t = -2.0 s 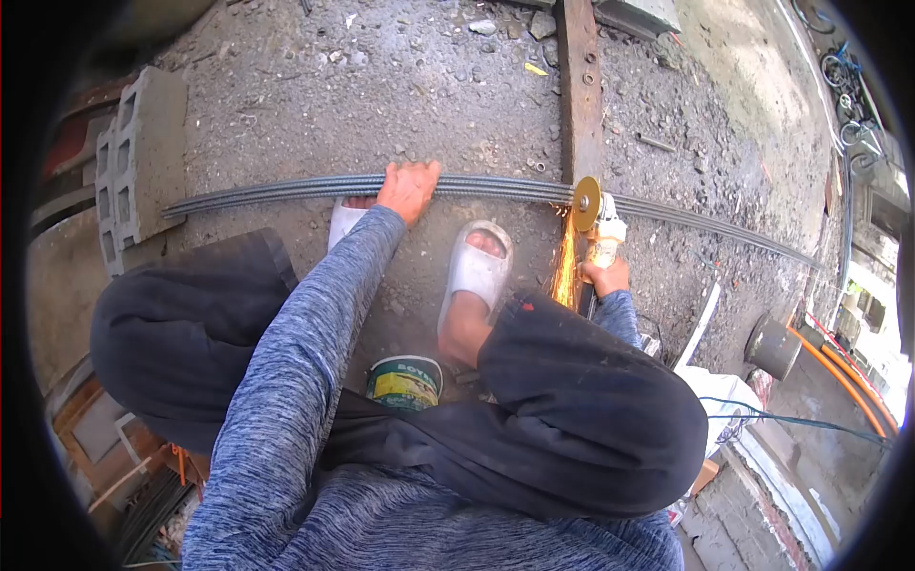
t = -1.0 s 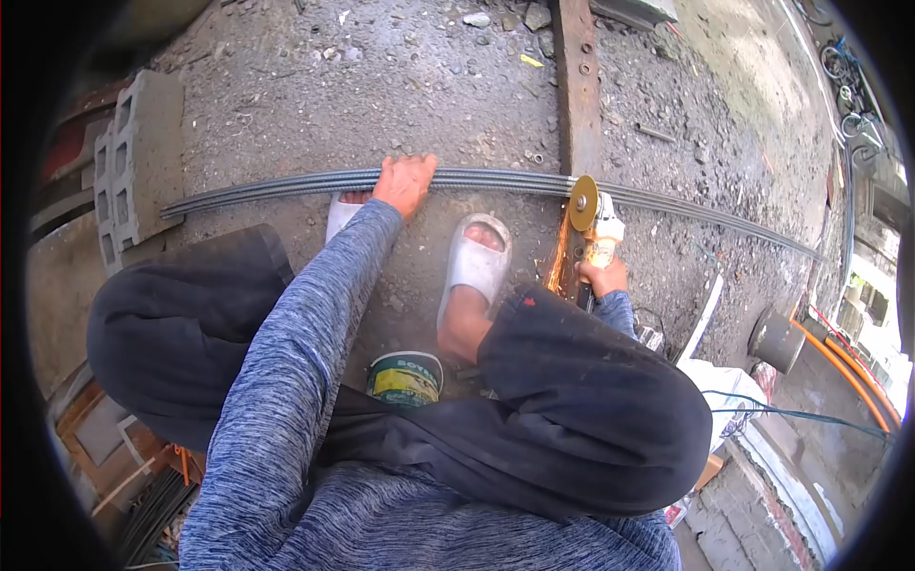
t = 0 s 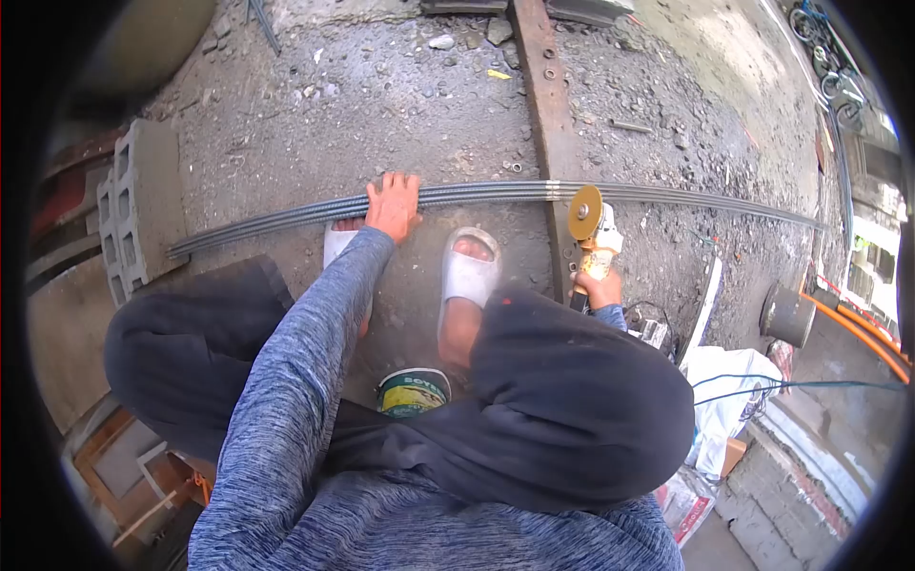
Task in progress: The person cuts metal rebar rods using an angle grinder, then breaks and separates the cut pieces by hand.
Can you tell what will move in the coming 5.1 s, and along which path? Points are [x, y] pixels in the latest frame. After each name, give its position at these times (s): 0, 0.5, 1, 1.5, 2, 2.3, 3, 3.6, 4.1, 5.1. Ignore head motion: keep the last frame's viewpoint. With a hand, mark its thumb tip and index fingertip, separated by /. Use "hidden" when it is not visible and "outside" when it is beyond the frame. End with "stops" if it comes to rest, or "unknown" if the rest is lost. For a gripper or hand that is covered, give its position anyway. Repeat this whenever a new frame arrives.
yellow angle grinder: [599, 248] [626, 279] [600, 272] [602, 283] [615, 283] [610, 282] [594, 272] [602, 282] [589, 297] [589, 297]
bundle of long rebar rods: [622, 191] [651, 206] [651, 206] [651, 206] [651, 206] [651, 206] [651, 206] [651, 206] [647, 195] [658, 197]
left hand: [416, 204]/[412, 181] [562, 309]/[560, 301] [545, 303]/[537, 288] [538, 318]/[543, 306] [455, 228]/[449, 221] [391, 197]/[386, 193] [400, 206]/[392, 201] [396, 198]/[385, 187] [404, 195]/[389, 197] [418, 168]/[373, 191]
right hand: [576, 275]/[580, 271] [625, 276]/[609, 269] [604, 265]/[592, 259] [608, 275]/[597, 269] [613, 280]/[602, 278] [611, 278]/[600, 283] [598, 272]/[591, 267] [602, 285]/[598, 291] [581, 182]/[591, 178] [581, 173]/[594, 171]

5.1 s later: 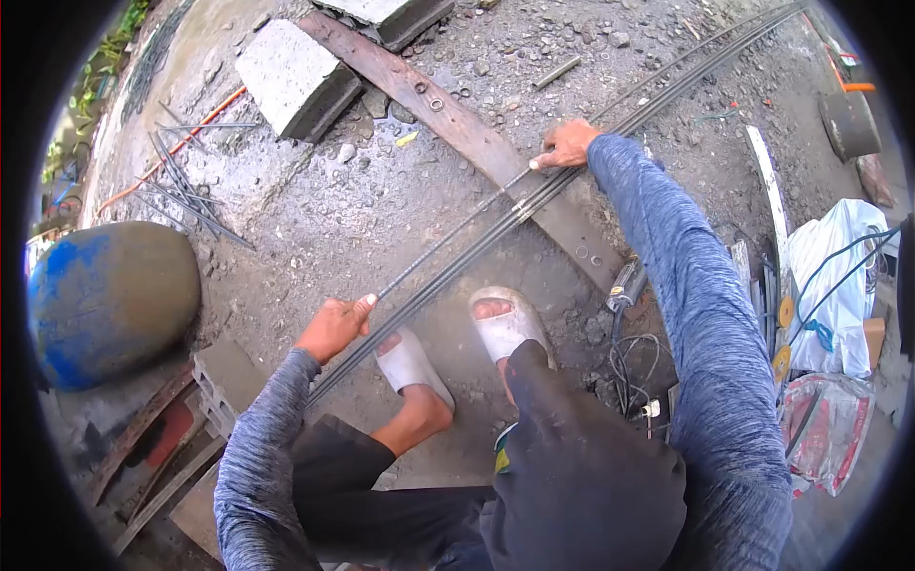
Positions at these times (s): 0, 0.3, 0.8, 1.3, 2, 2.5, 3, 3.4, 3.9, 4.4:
bundle of long rebar rods: [636, 117] [624, 123] [617, 122] [614, 118] [609, 116] [605, 121] [607, 126] [606, 123] stops
short rebar piece: [383, 293] [321, 285] [371, 311] [280, 316] hidden hidden hidden hidden hidden hidden
short rebar piece: hidden hidden hidden hidden hidden [391, 319] [394, 319] [299, 278] [377, 335] [334, 341]
left hand: [371, 300]/[358, 335] [380, 258]/[346, 268] [382, 307]/[374, 318] [287, 301]/[290, 317] [378, 336]/[375, 334] [374, 331]/[370, 338] [376, 332]/[373, 347] [333, 275]/[293, 301] [372, 338]/[363, 350] [344, 330]/[328, 352]
right hand: [531, 169]/[552, 149] [534, 176]/[554, 159] [535, 173]/[558, 159] [545, 178]/[565, 162] [539, 175]/[553, 151] [546, 192]/[551, 163] [537, 190]/[551, 165] stops

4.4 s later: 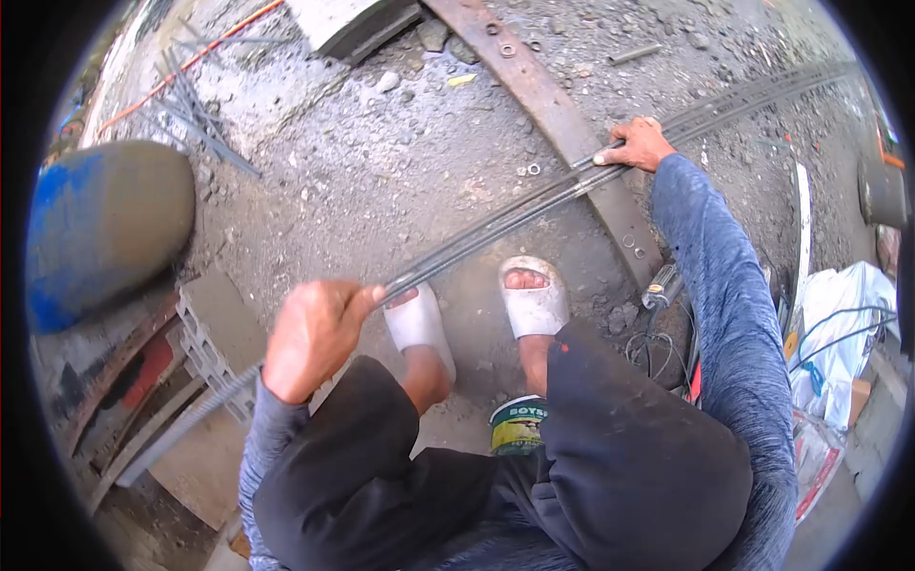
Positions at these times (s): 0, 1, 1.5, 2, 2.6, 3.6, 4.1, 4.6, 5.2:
short rebar piece: [365, 303] [130, 187] hidden hidden hidden hidden hidden hidden hidden
short rebar piece: hidden hidden hidden [428, 270] [427, 272] [385, 195] [421, 282] [117, 176] hidden
short rebar piece: hidden hidden hidden hidden hidden [486, 256] [486, 256] [486, 256] [433, 264]
left hand: [380, 292]/[353, 313] [195, 175]/[185, 170] [413, 288]/[407, 284] [409, 281]/[403, 288] [411, 277]/[408, 291] [523, 174]/[456, 161] [409, 301]/[411, 307] [162, 178]/[149, 174] [414, 292]/[408, 287]
right hand: [595, 165]/[614, 150] [606, 162]/[625, 149] [599, 163]/[611, 126] [605, 180]/[609, 138] [600, 178]/[609, 139] [597, 178]/[612, 146] [607, 174]/[626, 152] [603, 174]/[622, 151] [605, 190]/[612, 140]

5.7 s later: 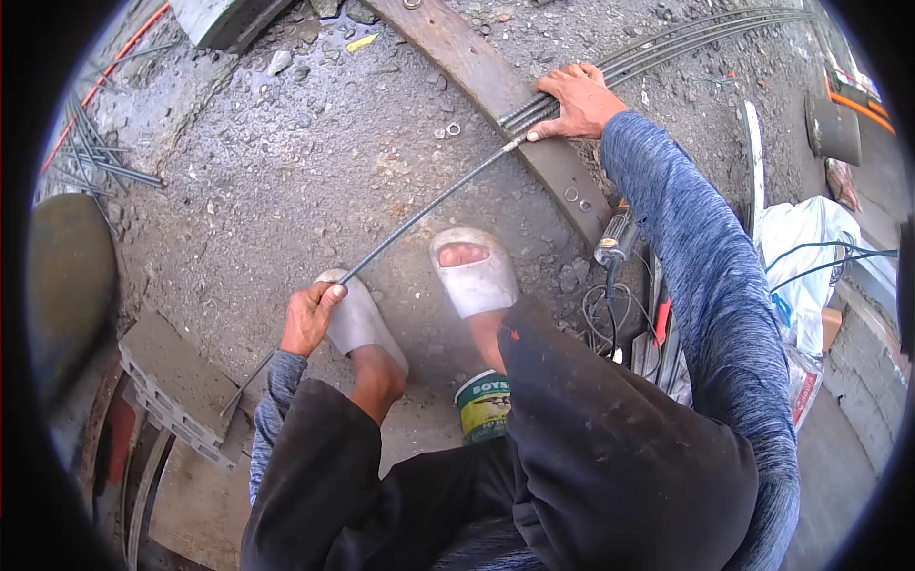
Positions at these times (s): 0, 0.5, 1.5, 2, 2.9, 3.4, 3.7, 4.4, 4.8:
bundle of long rebar rods: [626, 63] [632, 65] [635, 61] [636, 51] [675, 45] [713, 53] [586, 60] [457, 167] [331, 267]
short rebar piece: [357, 267] [361, 302] [337, 318] hidden hidden hidden hidden hidden hidden
left hand: [342, 289]/[338, 293] [303, 340]/[296, 359] [314, 340]/[311, 345] [58, 307]/[53, 317] [292, 249]/[286, 222] [634, 101]/[591, 96] [471, 136]/[453, 161] [285, 347]/[282, 359] [288, 316]/[290, 318]
right hand: [532, 139]/[539, 88] [532, 136]/[543, 91] [531, 131]/[541, 88] [541, 84]/[566, 57] [609, 74]/[590, 73] [552, 129]/[528, 139] [359, 242]/[343, 235] [425, 201]/[407, 214] [419, 193]/[422, 186]

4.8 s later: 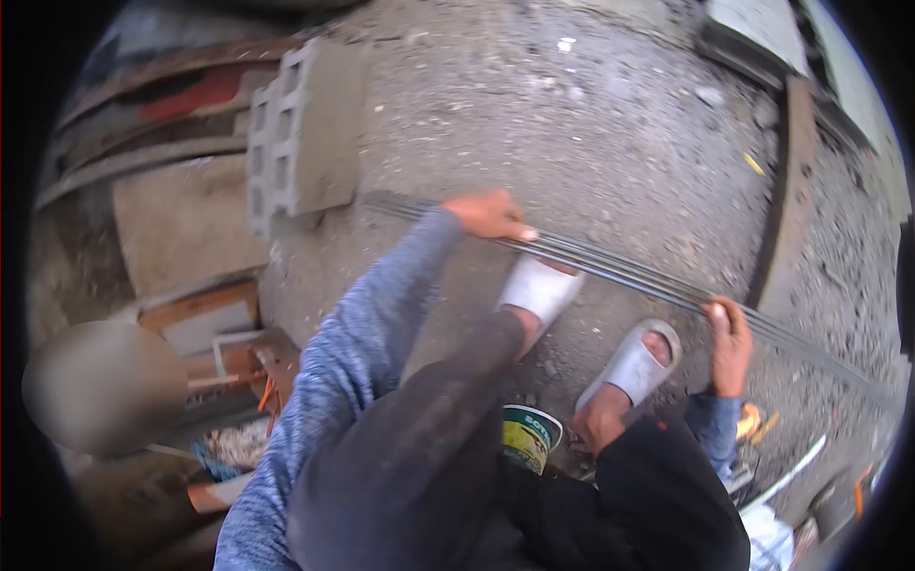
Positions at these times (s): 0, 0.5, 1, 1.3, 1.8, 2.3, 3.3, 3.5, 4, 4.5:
bundle of long rebar rods: [658, 285] [631, 278] [604, 267] [600, 268] [595, 265] [601, 265] [598, 264] [590, 263] [585, 260] [583, 258]
left hand: [532, 237]/[513, 232] [537, 241]/[527, 231] [495, 225]/[485, 219] [484, 224]/[475, 218] [466, 220]/[461, 215] [505, 239]/[494, 224] [474, 235]/[462, 218] [458, 230]/[448, 215] [447, 226]/[436, 211] [442, 224]/[427, 211]
right hand: [718, 309]/[713, 302] [713, 292]/[720, 296] [680, 275]/[689, 282] [669, 274]/[680, 279] [654, 269]/[664, 271] [664, 283]/[675, 281] [668, 286]/[678, 287] [654, 280]/[664, 281] [644, 276]/[654, 276] [632, 272]/[644, 273]

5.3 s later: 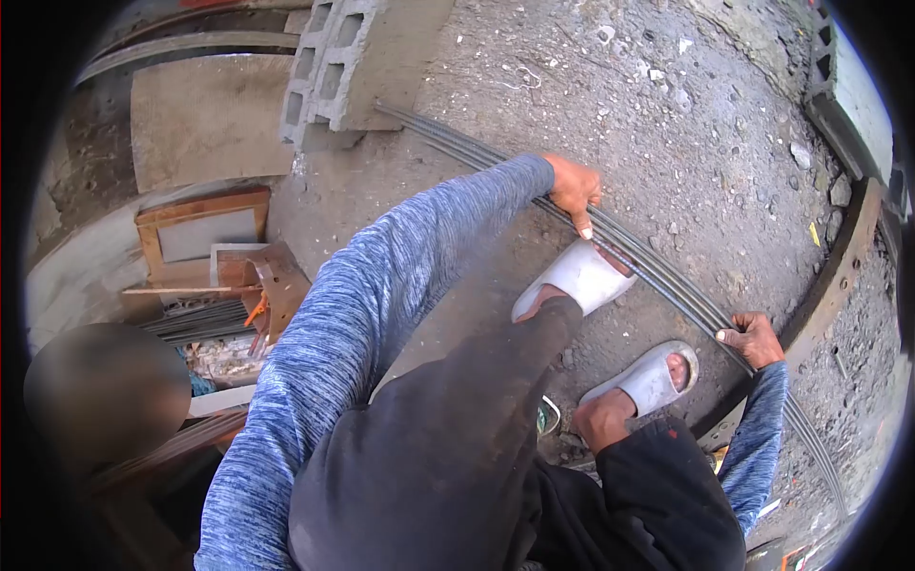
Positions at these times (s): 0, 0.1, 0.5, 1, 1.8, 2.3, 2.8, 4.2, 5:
bundle of long rebar rods: [679, 290] [677, 286] [668, 283] [661, 276] [676, 286] [655, 269] [651, 265] [777, 409] [777, 409]
left hand: [579, 239]/[575, 218] [568, 230]/[563, 209] [544, 216]/[540, 196] [532, 207]/[526, 187] [571, 237]/[572, 215] [522, 203]/[521, 187] [507, 194]/[508, 179] [389, 345]/[452, 334] [116, 332]/[179, 321]
right hand: [719, 339]/[731, 340] [712, 330]/[724, 332] [698, 317]/[710, 320] [688, 307]/[701, 309] [706, 341]/[713, 316] [673, 311]/[681, 282] [663, 297]/[671, 267] outside/[669, 543] [670, 562]/[678, 545]

